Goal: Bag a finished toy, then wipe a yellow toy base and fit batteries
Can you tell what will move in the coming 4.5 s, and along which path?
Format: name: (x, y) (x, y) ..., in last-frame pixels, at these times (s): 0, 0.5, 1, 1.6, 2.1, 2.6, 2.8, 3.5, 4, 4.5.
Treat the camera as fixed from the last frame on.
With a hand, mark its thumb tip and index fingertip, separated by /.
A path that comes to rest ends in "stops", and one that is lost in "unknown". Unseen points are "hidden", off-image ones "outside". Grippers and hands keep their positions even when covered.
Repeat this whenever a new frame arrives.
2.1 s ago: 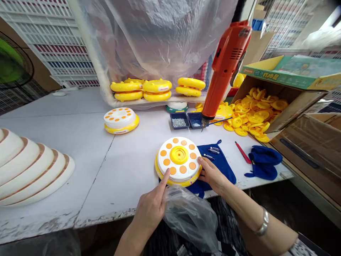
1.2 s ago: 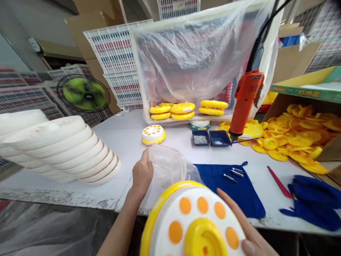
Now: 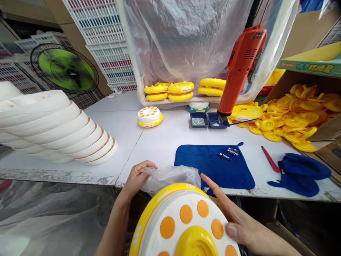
yellow and white round toy with orange dots: (185, 231) (195, 207) (204, 210) (204, 201) (194, 178) (183, 158) (183, 159) (178, 155) (179, 159) outside
clear plastic bag: (170, 178) (193, 168) (196, 170) (194, 169) (187, 168) (181, 167) (179, 167) (177, 164) (175, 162) outside
left hand: (151, 172)/(156, 170) (173, 164)/(171, 168) (172, 160)/(174, 155) (173, 169)/(175, 161) unknown
right hand: (229, 222)/(201, 176) (242, 217)/(215, 177) (232, 195)/(228, 183) (238, 201)/(220, 176) (219, 169)/(215, 164) (200, 155)/(204, 156) (199, 155)/(205, 155) (210, 161)/(210, 151) (200, 139)/(201, 140) (178, 200)/(181, 204)

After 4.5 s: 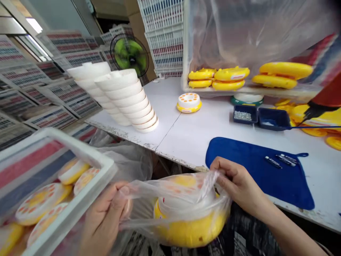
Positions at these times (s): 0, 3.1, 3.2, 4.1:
yellow and white round toy with orange dots: (189, 210) (299, 219) (296, 204) (193, 133)
clear plastic bag: (178, 206) (288, 183) (329, 172) (191, 118)

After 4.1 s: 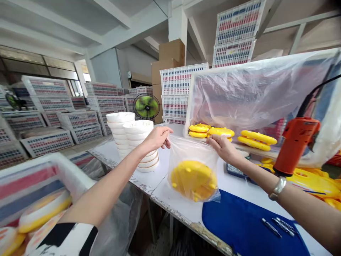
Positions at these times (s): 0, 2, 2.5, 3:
yellow and white round toy with orange dots: (193, 180) (211, 194) (214, 203) (205, 191)
clear plastic bag: (193, 167) (209, 182) (214, 196) (203, 186)
left hand: (170, 134)/(174, 134) (196, 163)/(193, 137) (218, 176)/(213, 179) (197, 153)/(195, 163)
right hand: (205, 142)/(208, 145) (205, 155)/(208, 160) (197, 164)/(200, 166) (250, 165)/(244, 162)

